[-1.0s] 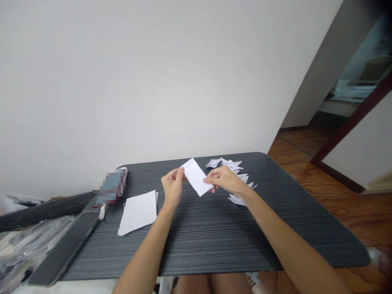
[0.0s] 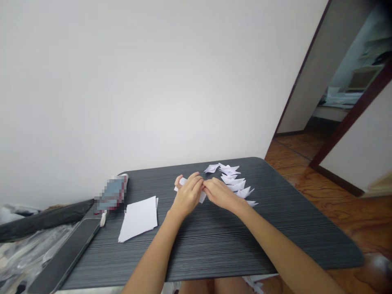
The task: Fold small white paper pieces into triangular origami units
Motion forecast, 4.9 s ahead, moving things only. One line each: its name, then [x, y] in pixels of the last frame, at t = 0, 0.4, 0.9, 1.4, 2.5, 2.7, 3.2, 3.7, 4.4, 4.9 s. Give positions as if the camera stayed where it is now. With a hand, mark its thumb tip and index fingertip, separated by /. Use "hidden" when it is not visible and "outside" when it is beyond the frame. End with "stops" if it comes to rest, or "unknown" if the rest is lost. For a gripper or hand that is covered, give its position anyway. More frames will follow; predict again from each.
white folded paper sheet: [200, 194] [198, 191] [201, 198] [201, 193] [200, 184] [201, 185] [202, 177] [200, 179] [206, 181] [204, 186]
left hand: [198, 185]/[203, 183] [180, 178]/[180, 183] [200, 186]/[200, 192] [193, 180]/[193, 187] [194, 178]/[194, 176] [192, 178]/[195, 176] [198, 178]/[200, 179] [196, 178]/[197, 172] [197, 180]/[202, 180] [200, 186]/[201, 191]
right hand: [203, 186]/[202, 190] [208, 180]/[210, 188] [201, 188]/[203, 193] [198, 184]/[207, 191] [203, 178]/[197, 177] [206, 177]/[198, 178] [209, 172]/[201, 166] [209, 176]/[202, 176] [213, 177]/[211, 181] [205, 180]/[203, 176]

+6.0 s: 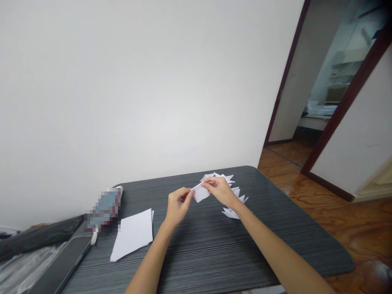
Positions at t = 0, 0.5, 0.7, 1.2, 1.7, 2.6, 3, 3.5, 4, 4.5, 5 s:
white folded paper sheet: [200, 193] [199, 196] [197, 195] [194, 213] [187, 200] [202, 195] [202, 199] [199, 190] [200, 191] [202, 189] [203, 190]
left hand: [194, 192]/[195, 199] [193, 192]/[192, 202] [190, 191]/[189, 200] [195, 196]/[195, 204] [181, 188]/[182, 196] [195, 194]/[197, 183] [196, 196]/[196, 193] [194, 192]/[194, 191] [193, 193]/[193, 192] [192, 191]/[194, 188] [196, 194]/[198, 196]
right hand: [201, 184]/[199, 186] [199, 185]/[199, 190] [199, 190]/[200, 196] [193, 202]/[198, 210] [198, 190]/[198, 197] [200, 188]/[205, 196] [199, 191]/[203, 199] [198, 189]/[198, 189] [200, 185]/[201, 186] [201, 183]/[205, 186] [201, 184]/[205, 184]

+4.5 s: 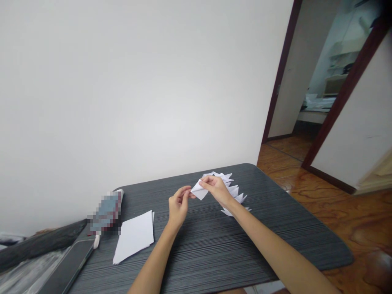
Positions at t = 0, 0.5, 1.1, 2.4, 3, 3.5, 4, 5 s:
white folded paper sheet: [200, 189] [201, 190] [201, 190] [201, 194] [199, 197] [201, 192] [197, 189] [204, 197]
left hand: [190, 192]/[192, 189] [195, 195]/[196, 196] [197, 197]/[199, 191] [197, 192]/[198, 197] [197, 194]/[197, 201] [192, 194]/[193, 184] [193, 193]/[197, 197] [197, 195]/[201, 202]
right hand: [199, 183]/[203, 186] [199, 184]/[203, 184] [199, 184]/[204, 184] [198, 187]/[199, 185] [197, 192]/[198, 195] [203, 186]/[199, 184] [199, 185]/[197, 191] [210, 193]/[199, 195]

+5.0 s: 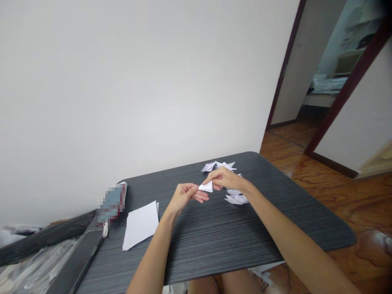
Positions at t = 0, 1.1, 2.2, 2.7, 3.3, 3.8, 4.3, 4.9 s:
white folded paper sheet: [206, 187] [209, 188] [205, 192] [203, 189] [198, 181] [194, 183] [196, 187] [197, 194]
left hand: [200, 185]/[204, 192] [204, 187]/[208, 193] [201, 192]/[203, 201] [198, 190]/[200, 198] [192, 183]/[195, 174] [192, 181]/[193, 177] [195, 183]/[192, 184] [200, 200]/[199, 193]
right hand: [212, 183]/[202, 185] [215, 185]/[205, 190] [201, 190]/[202, 190] [205, 184]/[202, 187] [202, 177]/[201, 177] [195, 183]/[196, 181] [197, 187]/[200, 185] [201, 198]/[198, 194]

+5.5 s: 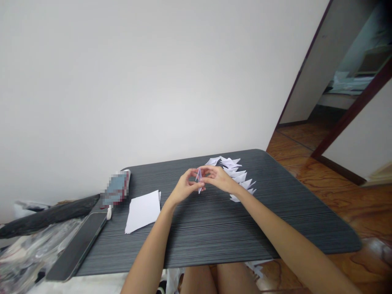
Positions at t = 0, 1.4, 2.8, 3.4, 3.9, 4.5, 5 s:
left hand: [204, 184]/[202, 173] [194, 174]/[197, 170] [200, 176]/[198, 176] [200, 175]/[202, 183] [193, 172]/[194, 167] [199, 177]/[199, 173] [199, 175]/[201, 173]
right hand: [201, 180]/[197, 171] [207, 171]/[198, 167] [202, 178]/[205, 181] [201, 179]/[204, 187] [201, 183]/[202, 179] [206, 183]/[199, 169] [205, 181]/[199, 175]

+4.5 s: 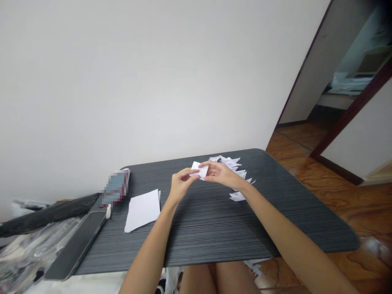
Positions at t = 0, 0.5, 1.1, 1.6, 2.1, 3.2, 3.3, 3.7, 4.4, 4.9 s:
white folded paper sheet: [200, 170] [200, 171] [204, 173] [205, 175] [208, 179] [209, 182] [210, 182] [210, 182] [207, 180] [204, 171]
left hand: [199, 176]/[199, 172] [199, 174]/[200, 172] [205, 179]/[205, 175] [201, 176]/[203, 176] [204, 180]/[205, 181] [205, 178]/[211, 174] [207, 180]/[211, 174] [210, 184]/[213, 178] [204, 181]/[203, 169] [197, 172]/[201, 171]
right hand: [205, 182]/[199, 168] [204, 180]/[199, 173] [203, 174]/[205, 174] [205, 178]/[204, 173] [203, 176]/[208, 175] [204, 176]/[211, 175] [204, 176]/[211, 175] [204, 177]/[210, 176] [209, 172]/[204, 173] [205, 174]/[202, 173]

